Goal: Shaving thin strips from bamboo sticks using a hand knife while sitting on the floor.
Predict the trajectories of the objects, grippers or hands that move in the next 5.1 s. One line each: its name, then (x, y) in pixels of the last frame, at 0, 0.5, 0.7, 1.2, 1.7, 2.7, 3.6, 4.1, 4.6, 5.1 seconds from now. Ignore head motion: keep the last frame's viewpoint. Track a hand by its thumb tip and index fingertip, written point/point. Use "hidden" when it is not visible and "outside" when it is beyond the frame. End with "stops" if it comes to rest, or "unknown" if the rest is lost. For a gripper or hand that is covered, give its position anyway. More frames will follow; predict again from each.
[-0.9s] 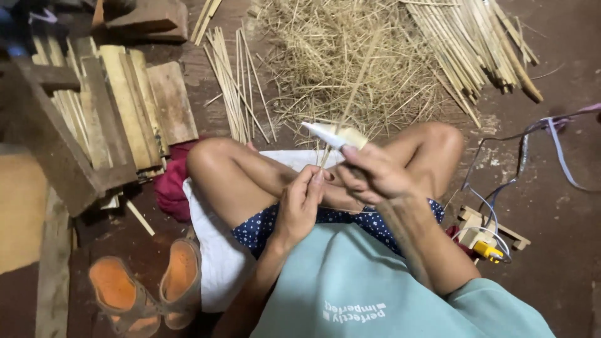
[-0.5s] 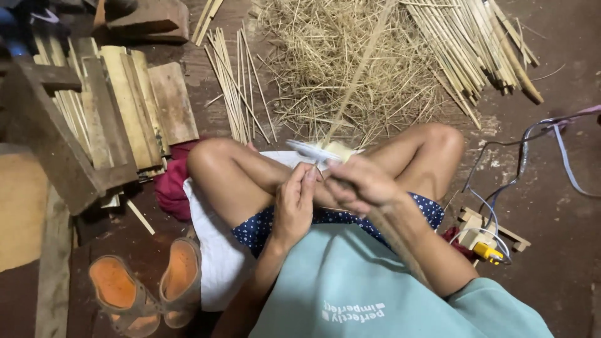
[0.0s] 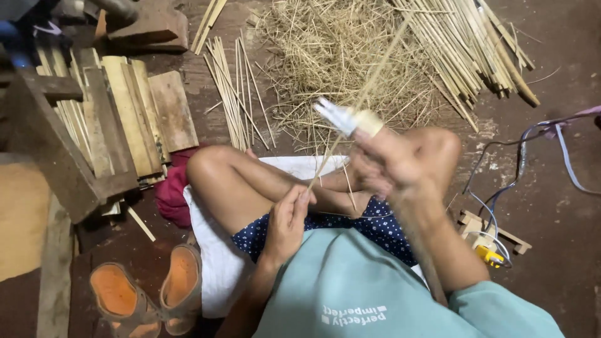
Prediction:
long wooden-handled knife: (349, 126) (410, 79) (328, 165) (410, 70) (416, 70) (321, 182) (405, 91) (315, 185) (350, 151) (409, 70)
thin bamboo strip: (362, 98) (349, 146) (355, 105) (314, 133) (354, 144) (352, 95) (351, 151) (344, 92) (354, 119) (351, 142)
left hand: (304, 194)/(315, 204) (299, 215)/(305, 226) (301, 197)/(313, 208) (279, 216)/(290, 226) (299, 221)/(305, 232) (305, 193)/(319, 202) (303, 216)/(315, 226) (302, 195)/(314, 208) (310, 208)/(323, 214) (302, 220)/(313, 227)
right hand: (366, 129)/(387, 166) (418, 76)/(390, 60) (337, 167)/(354, 200) (427, 66)/(413, 76) (425, 69)/(404, 48) (334, 184)/(333, 202) (416, 86)/(407, 101) (327, 185)/(331, 208) (354, 137)/(380, 189) (405, 64)/(418, 90)

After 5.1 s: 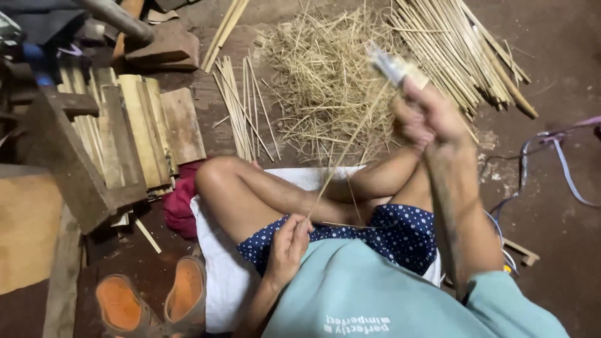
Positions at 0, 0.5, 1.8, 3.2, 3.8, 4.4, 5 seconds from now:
long wooden-handled knife: (397, 75) (321, 173) (360, 120) (405, 69) (345, 147) (324, 184) (459, 38)
thin bamboo strip: (348, 147) (335, 114) (337, 147) (359, 143) (354, 115) (329, 103) (346, 152)
left hand: (303, 224)/(313, 231) (301, 206)/(311, 219) (305, 221)/(309, 232) (320, 214)/(325, 229) (310, 208)/(320, 215) (306, 205)/(313, 210) (304, 230)/(309, 238)
right hand: (394, 70)/(407, 93) (329, 176)/(305, 171) (369, 132)/(385, 155) (417, 58)/(397, 78) (360, 148)/(390, 180) (327, 191)/(342, 222) (467, 34)/(441, 26)

